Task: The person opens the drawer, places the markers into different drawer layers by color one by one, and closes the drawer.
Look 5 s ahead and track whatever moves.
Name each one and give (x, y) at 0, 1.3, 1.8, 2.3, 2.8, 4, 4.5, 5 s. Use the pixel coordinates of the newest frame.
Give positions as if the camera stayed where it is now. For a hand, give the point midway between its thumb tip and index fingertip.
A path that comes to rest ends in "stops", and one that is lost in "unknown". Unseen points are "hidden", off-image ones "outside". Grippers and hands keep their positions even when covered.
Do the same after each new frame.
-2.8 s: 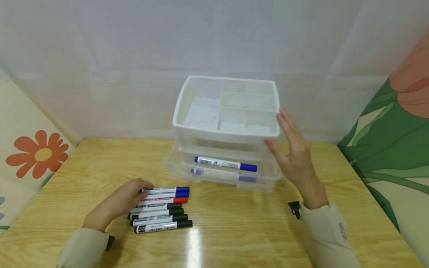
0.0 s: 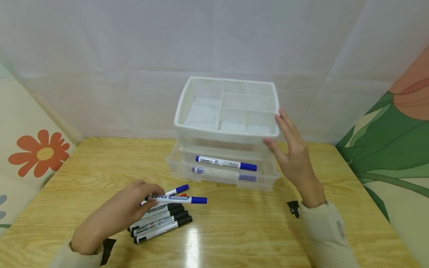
thick blue-capped marker: (176, 199) (210, 164) (217, 155) (221, 152) (222, 154) (226, 167) stops
left hand: (163, 202) (191, 166) (199, 154) (209, 150) (211, 152) (204, 152) (193, 154) (177, 157)

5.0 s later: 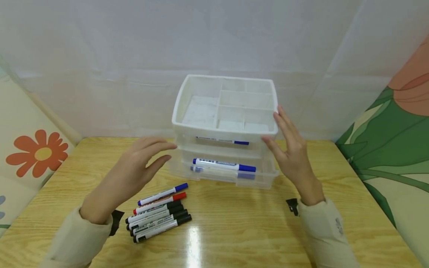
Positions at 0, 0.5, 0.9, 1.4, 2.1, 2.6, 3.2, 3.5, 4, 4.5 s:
left hand: (175, 155) (163, 160) (158, 168) (154, 178) (154, 188) (156, 194) (156, 202) (153, 203) stops

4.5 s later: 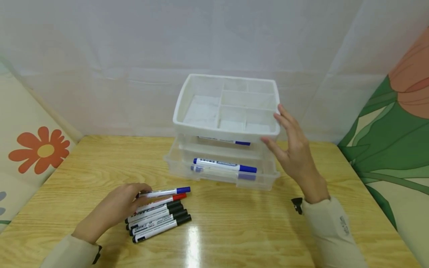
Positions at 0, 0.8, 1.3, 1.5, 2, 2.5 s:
blue-capped marker: (164, 193) (172, 195) (172, 192) (170, 188) (181, 168) (208, 151)
left hand: (152, 200) (156, 200) (157, 197) (153, 192) (162, 171) (186, 152)

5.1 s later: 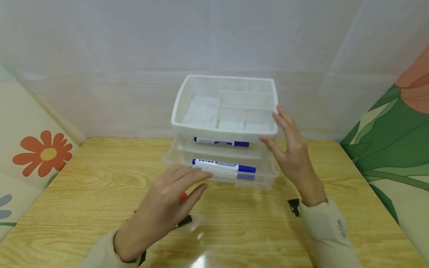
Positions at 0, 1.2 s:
left hand: (214, 183) (223, 185)

